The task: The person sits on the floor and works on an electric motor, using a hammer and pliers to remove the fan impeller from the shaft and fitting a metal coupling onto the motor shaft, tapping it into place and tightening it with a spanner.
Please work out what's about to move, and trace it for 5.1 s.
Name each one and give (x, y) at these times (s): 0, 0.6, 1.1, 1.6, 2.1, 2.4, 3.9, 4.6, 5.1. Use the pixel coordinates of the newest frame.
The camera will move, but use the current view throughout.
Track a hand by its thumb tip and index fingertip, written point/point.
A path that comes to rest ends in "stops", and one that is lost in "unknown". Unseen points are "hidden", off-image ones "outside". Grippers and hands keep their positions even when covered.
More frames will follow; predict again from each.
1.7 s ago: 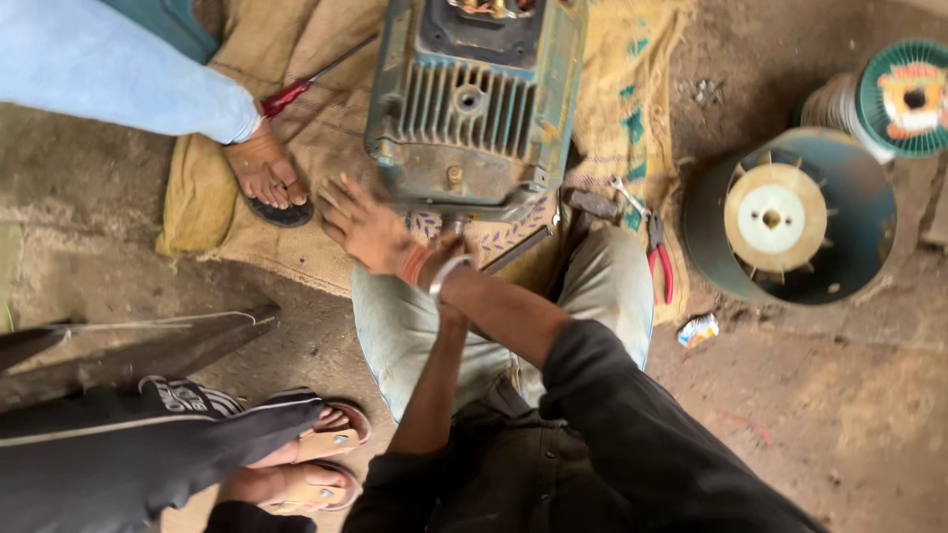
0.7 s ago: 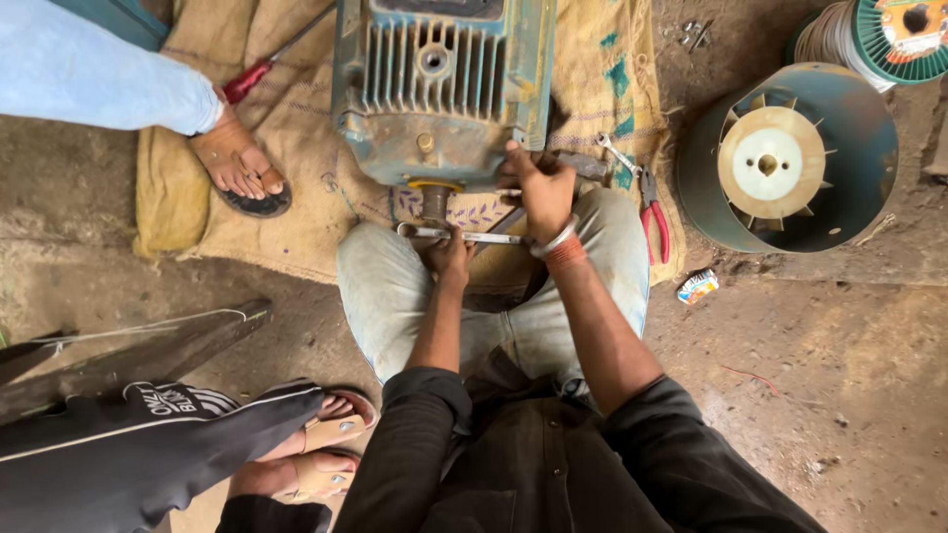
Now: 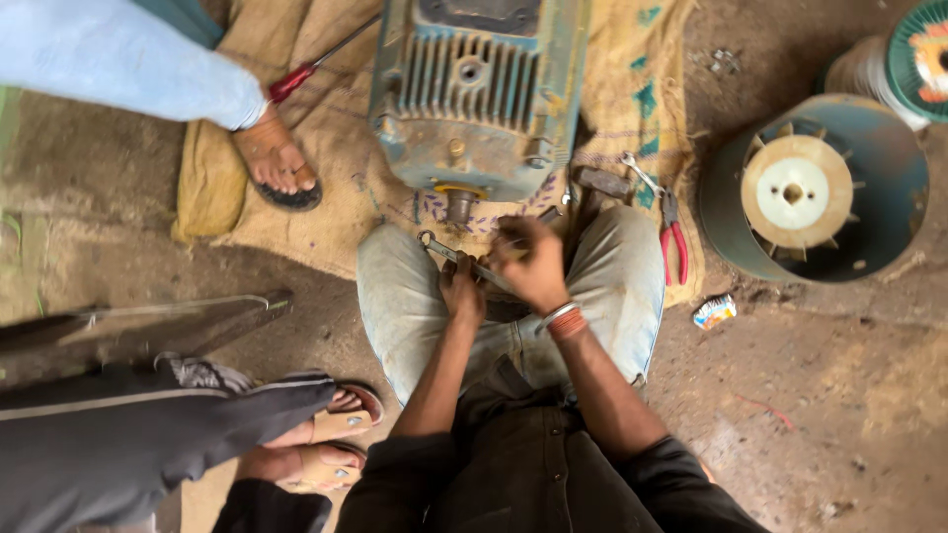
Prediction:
long steel ring spanner: (471, 265) (452, 203) (490, 125) (513, 156) (466, 98) (470, 113) (463, 121) (399, 159) (357, 184)
left hand: (461, 248)/(460, 245) (445, 250)/(441, 214) (363, 229)/(388, 214) (395, 203)/(387, 195) (421, 152)/(399, 132) (427, 148)/(402, 132) (427, 116)/(409, 141) (403, 121)/(388, 129) (385, 156)/(403, 161)
right hand: (496, 235)/(501, 219) (456, 157)/(446, 157) (659, 23)/(572, 47) (704, 52)/(642, 101) (586, 25)/(540, 75) (562, 58)/(524, 100) (744, 152)/outside (27, 118)/(34, 12) (336, 231)/(327, 198)

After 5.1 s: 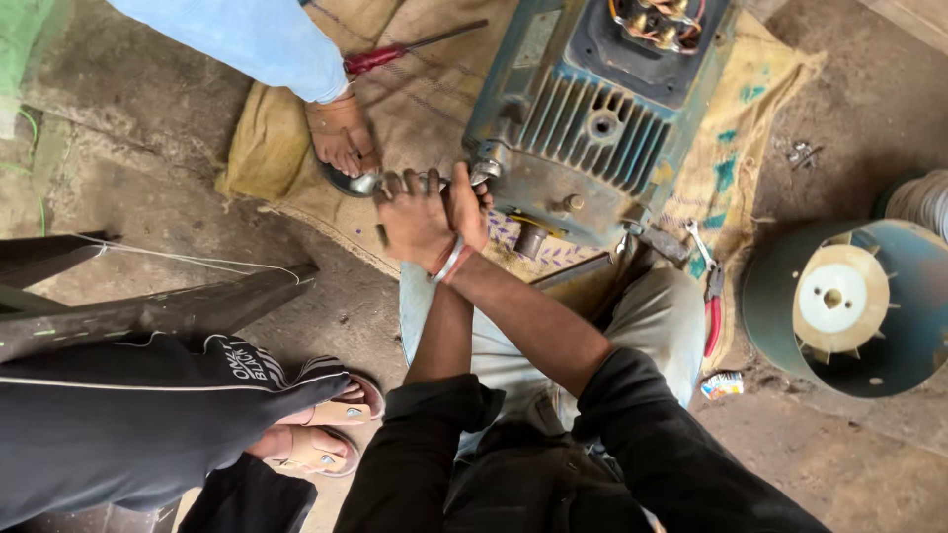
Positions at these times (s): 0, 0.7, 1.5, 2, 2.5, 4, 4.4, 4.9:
long steel ring spanner: (422, 184) (626, 339) (627, 280) (619, 279) (627, 288) hidden (608, 322) (615, 287)
left hand: (457, 162)/(471, 170) (554, 325)/(530, 308) (564, 246)/(558, 244) (563, 252)/(557, 250) (593, 274)/(591, 254) (679, 266)/(670, 262) (547, 297)/(560, 303) (551, 239)/(559, 230)
right hand: (391, 227)/(391, 191) (702, 337)/(678, 346) (724, 295)/(704, 292) (657, 294)/(666, 292) (671, 308)/(665, 303) (577, 354)/(588, 354) (626, 359)/(621, 335) (660, 314)/(660, 299)

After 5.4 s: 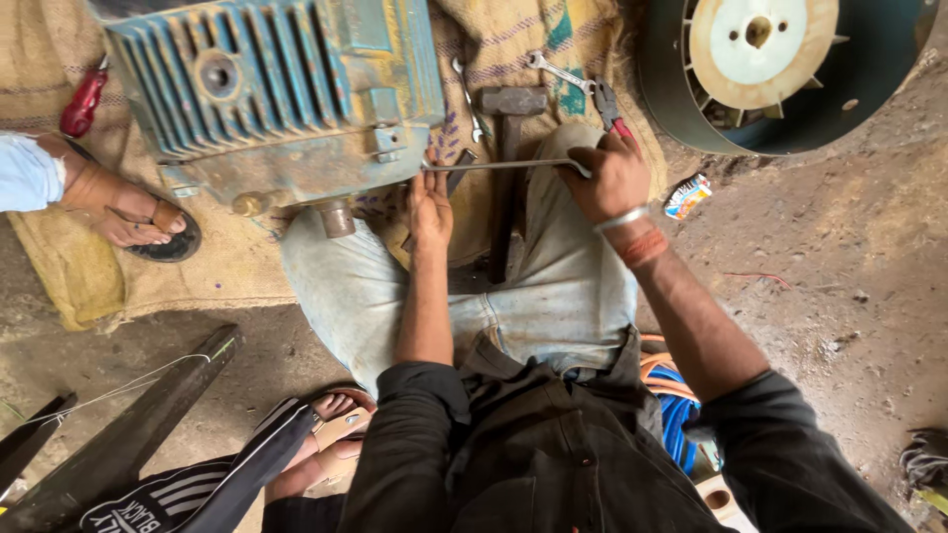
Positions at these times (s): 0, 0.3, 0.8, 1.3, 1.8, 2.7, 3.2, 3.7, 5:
long steel ring spanner: (501, 166) (482, 179) (441, 207) (199, 152) (207, 162) (262, 163) (151, 176) (144, 194) (212, 192)
left hand: (411, 159)/(418, 142) (411, 158)/(418, 134) (383, 207)/(396, 182) (275, 155)/(284, 134) (289, 157)/(285, 146) (322, 140)/(330, 134) (303, 135)/(329, 128) (315, 143)/(333, 140) (303, 160)/(319, 147)
right hand: (560, 167)/(571, 155) (444, 278)/(440, 271) (451, 261)/(442, 247) (75, 186)/(44, 183) (75, 196)/(79, 192) (161, 199)/(152, 193) (26, 214)/(27, 189) outside (67, 256)/(57, 200)

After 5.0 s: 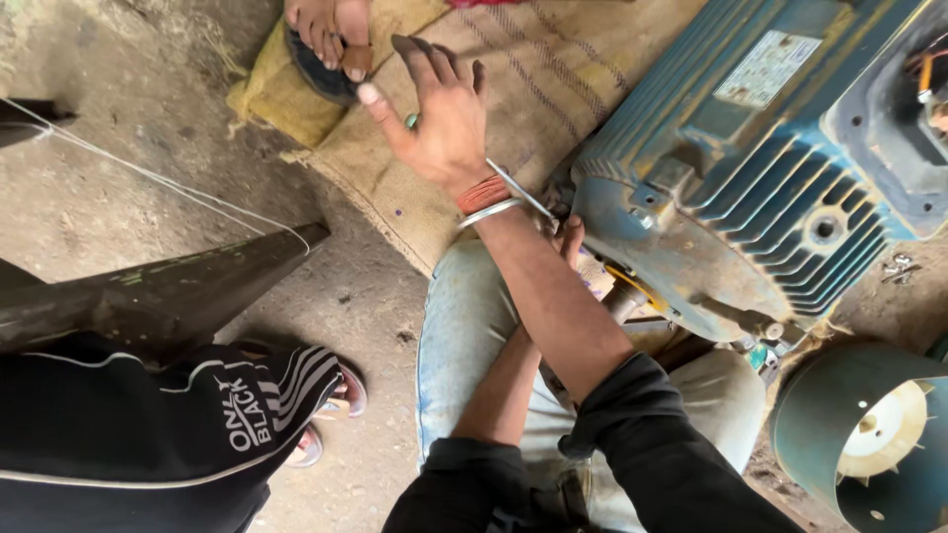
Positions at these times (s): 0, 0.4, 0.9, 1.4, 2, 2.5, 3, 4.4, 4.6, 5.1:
long steel ring spanner: (501, 173) (488, 176) (463, 168) (509, 183) (512, 227) (469, 163) (417, 199) (761, 133) (797, 139) (835, 184)
left hand: (578, 224)/(567, 211) (573, 222)/(562, 214) (587, 241)/(573, 229) (596, 238)/(587, 231) (615, 238)/(580, 224) (583, 227)/(568, 212) (550, 208)/(552, 203) (538, 169)/(567, 153) (536, 170)/(565, 156) (557, 176)/(584, 164)
right hand: (374, 104)/(405, 52) (352, 162)/(385, 87) (441, 161)/(438, 148) (508, 193)/(505, 173) (517, 234)/(515, 209) (489, 170)/(464, 127) (443, 220)/(426, 185) (803, 208)/(815, 199) (810, 233)/(821, 230) (787, 367)/(769, 378)

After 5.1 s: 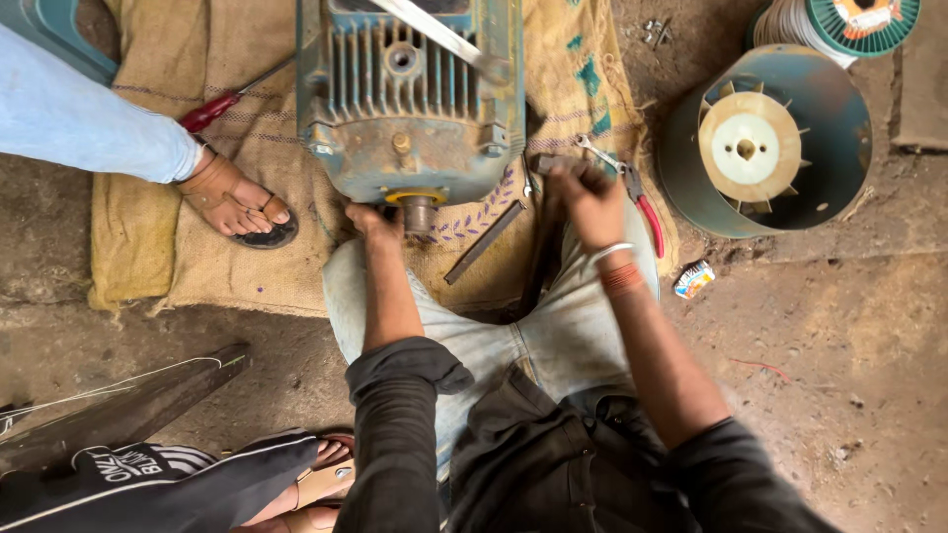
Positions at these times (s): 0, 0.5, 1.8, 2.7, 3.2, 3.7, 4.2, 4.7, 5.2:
right hand: (554, 157)/(552, 174) (486, 164)/(460, 168) (471, 171)/(470, 156) (478, 168)/(468, 167) (486, 173)/(472, 164) (479, 172)/(467, 174) (477, 166)/(470, 151) (483, 173)/(477, 187) (471, 170)/(473, 159)

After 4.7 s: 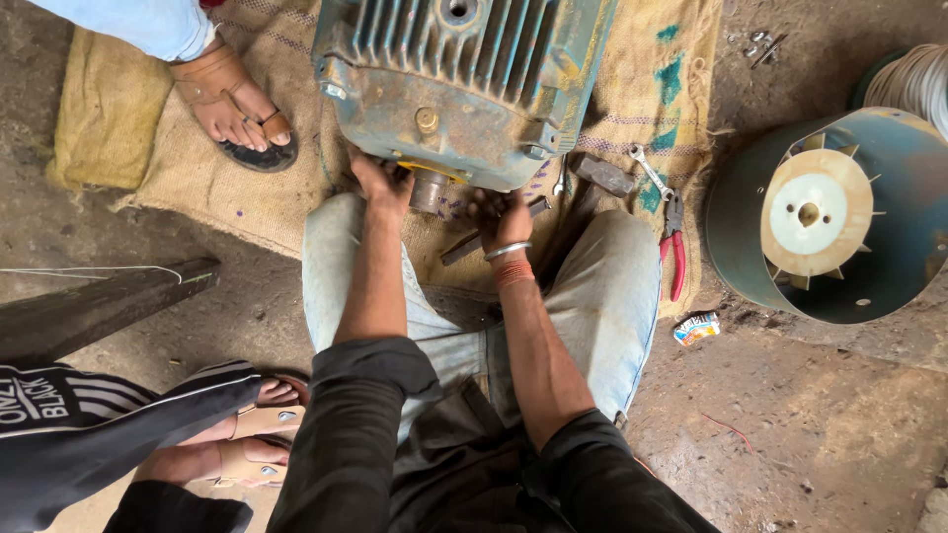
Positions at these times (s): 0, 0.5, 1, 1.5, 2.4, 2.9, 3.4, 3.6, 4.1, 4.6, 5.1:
steel hex bolt: hidden hidden hidden hidden hidden hidden (295, 156) (339, 139) (334, 115) (328, 121) (323, 127)
left hand: (351, 119)/(386, 110) (352, 115)/(386, 111) (349, 115)/(385, 111) (345, 120)/(381, 115) (347, 122)/(377, 118) (336, 132)/(356, 113) (316, 125)/(313, 124) (358, 97)/(344, 101) (322, 57)/(350, 99) (298, 74)/(328, 111) (318, 80)/(328, 92)
right hand: (519, 160)/(508, 175) (507, 155)/(513, 142) (518, 154)/(509, 158) (508, 155)/(511, 138) (506, 157)/(502, 148) (506, 170)/(506, 149) (570, 154)/(543, 167) (534, 145)/(540, 151) (514, 152)/(526, 158) (526, 152)/(536, 161) (520, 154)/(521, 158)

